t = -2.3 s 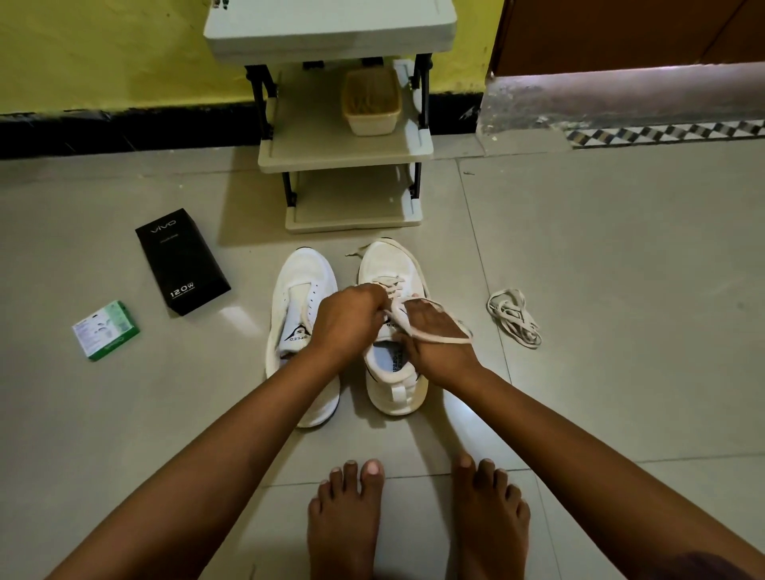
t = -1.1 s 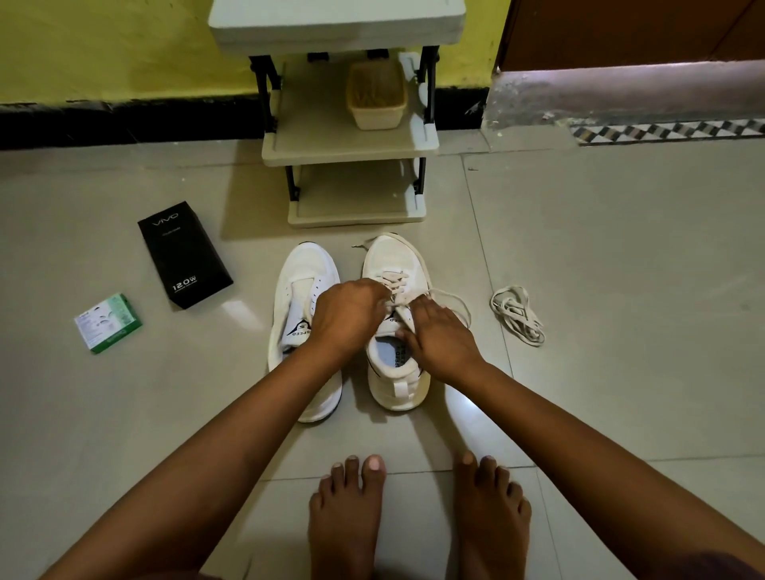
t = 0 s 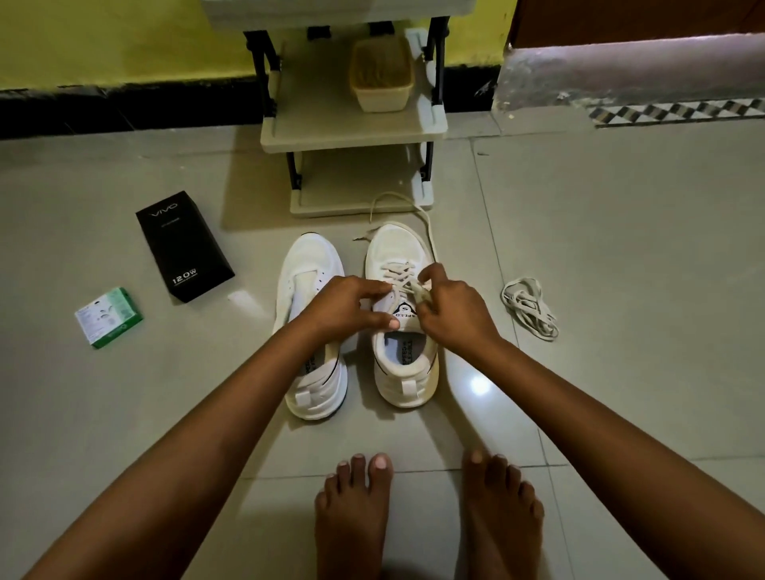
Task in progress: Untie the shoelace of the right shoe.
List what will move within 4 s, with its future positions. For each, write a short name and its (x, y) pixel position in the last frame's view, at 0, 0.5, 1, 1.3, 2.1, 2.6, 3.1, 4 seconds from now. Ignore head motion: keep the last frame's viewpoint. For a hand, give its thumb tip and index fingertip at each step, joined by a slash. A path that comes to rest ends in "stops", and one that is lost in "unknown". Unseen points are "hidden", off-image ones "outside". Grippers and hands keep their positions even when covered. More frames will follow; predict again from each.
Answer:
cream shoelace: (410, 282) (398, 274) (398, 277) (400, 277) (398, 283) (394, 279) (395, 278) (397, 285)
right hand: (416, 297)/(419, 272) (397, 298)/(404, 279) (398, 307)/(405, 283) (400, 294)/(408, 282) (396, 295)/(391, 289) (389, 283)/(391, 283) (395, 279)/(401, 281) (406, 295)/(399, 278)

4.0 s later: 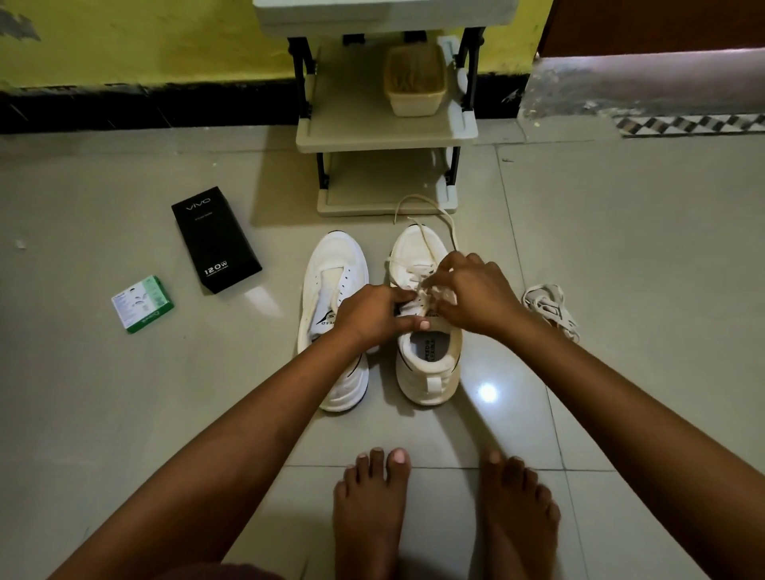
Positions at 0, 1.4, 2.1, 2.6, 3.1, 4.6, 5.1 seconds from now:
left hand: (430, 321)/(416, 295) (431, 322)/(416, 299) (429, 320)/(413, 289) (400, 295)/(393, 299) (416, 286)/(418, 282) (414, 299)/(421, 283) (421, 294)/(423, 276)
right hand: (431, 294)/(424, 278) (435, 316)/(435, 298) (430, 319)/(440, 270) (454, 294)/(446, 292) (424, 321)/(441, 278) stops

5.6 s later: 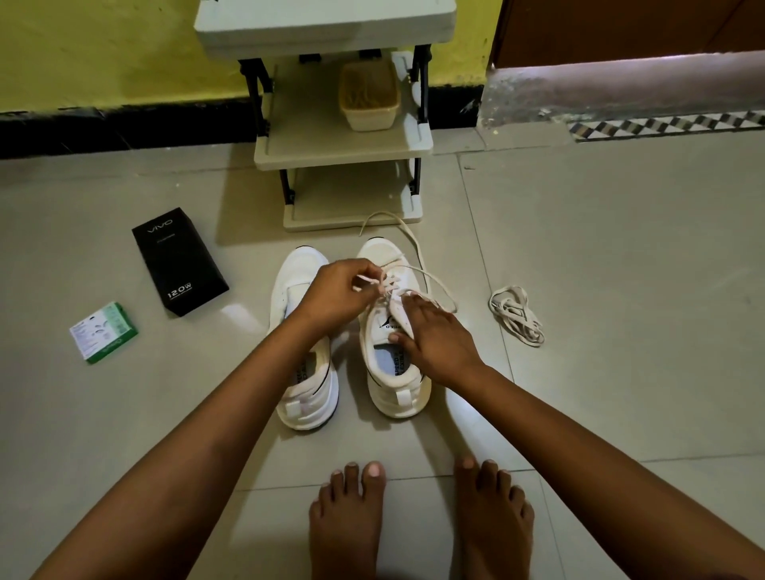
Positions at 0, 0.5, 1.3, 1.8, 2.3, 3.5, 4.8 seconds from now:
cream shoelace: (390, 283) (390, 283) (388, 293) (394, 293) (392, 255) (385, 283) (384, 287)
left hand: (381, 285)/(385, 276) (381, 269)/(386, 272) (370, 310)/(381, 298) (382, 306)/(390, 284) (391, 239)/(394, 228) (395, 337)/(381, 301) (397, 335)/(378, 307)
right hand: (389, 328)/(403, 288) (392, 328)/(404, 290) (390, 328)/(404, 290) (391, 328)/(402, 293) (390, 328)/(402, 288) (379, 293)/(386, 297) (381, 292)/(386, 297)

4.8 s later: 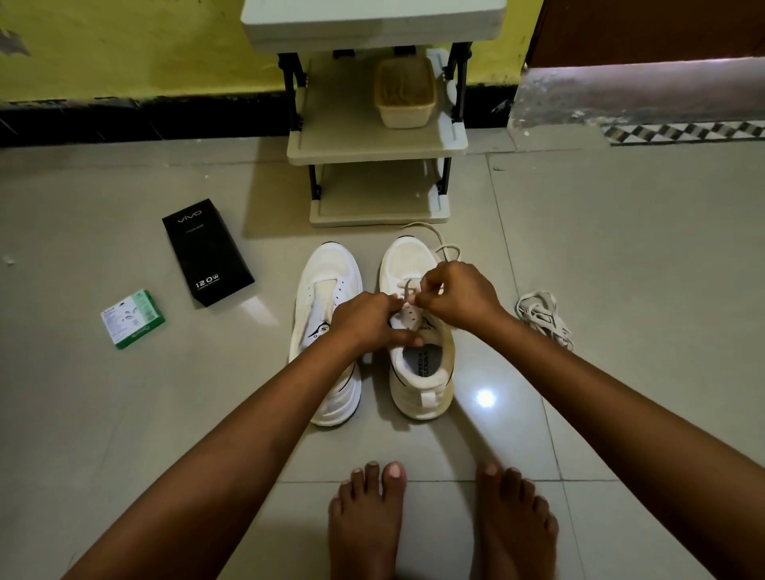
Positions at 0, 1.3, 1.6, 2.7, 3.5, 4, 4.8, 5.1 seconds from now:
left hand: (424, 336)/(404, 306) (426, 335)/(406, 302) (425, 334)/(406, 291) (425, 334)/(405, 296) (424, 334)/(406, 294) (424, 334)/(405, 295) (395, 303)/(393, 300) (412, 291)/(414, 265)
right hand: (411, 292)/(415, 296) (420, 295)/(421, 283) (409, 263)/(403, 265) (410, 284)/(418, 279) (407, 269)/(411, 271) (401, 263)/(401, 267) (442, 315)/(432, 287) (417, 334)/(433, 286)

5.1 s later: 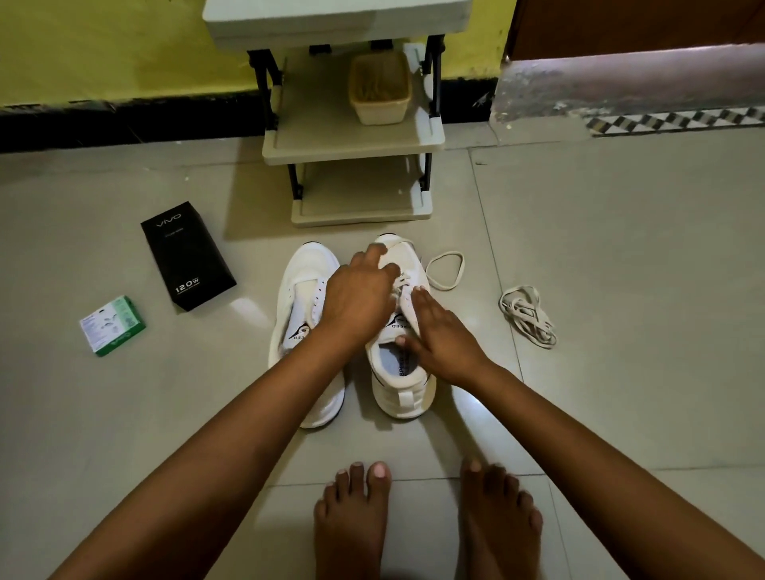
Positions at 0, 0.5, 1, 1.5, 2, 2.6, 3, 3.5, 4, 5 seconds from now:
left hand: (391, 290)/(393, 263) (377, 292)/(382, 284) (378, 283)/(380, 276) (392, 296)/(393, 284) (405, 286)/(405, 274) (399, 286)/(398, 265) (399, 285)/(399, 287) (394, 283)/(401, 288) (376, 287)/(385, 287) (396, 268)/(403, 263)

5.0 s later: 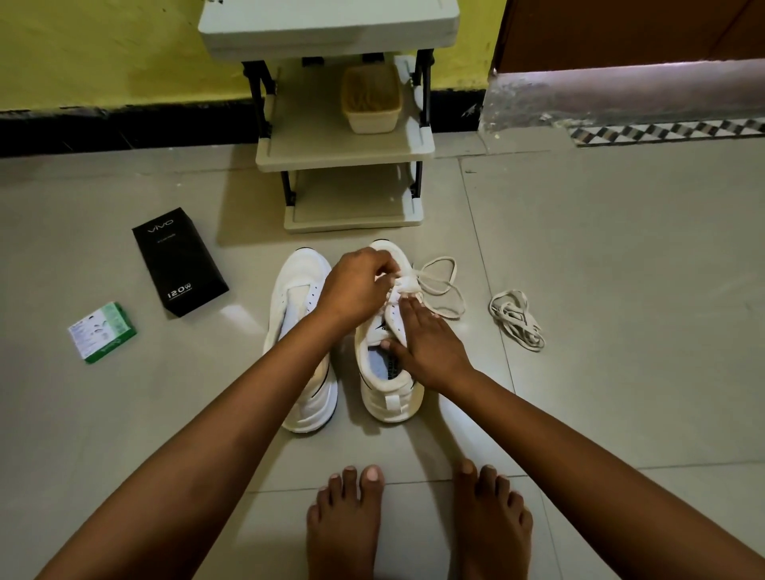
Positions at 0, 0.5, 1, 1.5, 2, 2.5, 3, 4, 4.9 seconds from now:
cream shoelace: (408, 281) (407, 289) (400, 294) (396, 273) (392, 282) (382, 285) (384, 294) (388, 294) (386, 280)
left hand: (388, 273)/(395, 268) (393, 284)/(392, 286) (369, 300)/(371, 297) (365, 254)/(370, 251) (371, 323)/(372, 282) (385, 332)/(372, 303) (391, 339)/(382, 305) (396, 340)/(378, 310) (397, 338)/(378, 314)
right hand: (383, 336)/(403, 292) (384, 334)/(403, 293) (383, 334)/(402, 295) (384, 335)/(402, 292) (385, 322)/(400, 289) (382, 304)/(388, 280) (385, 292)/(386, 294) (400, 297)/(401, 285) (379, 271)/(385, 275)

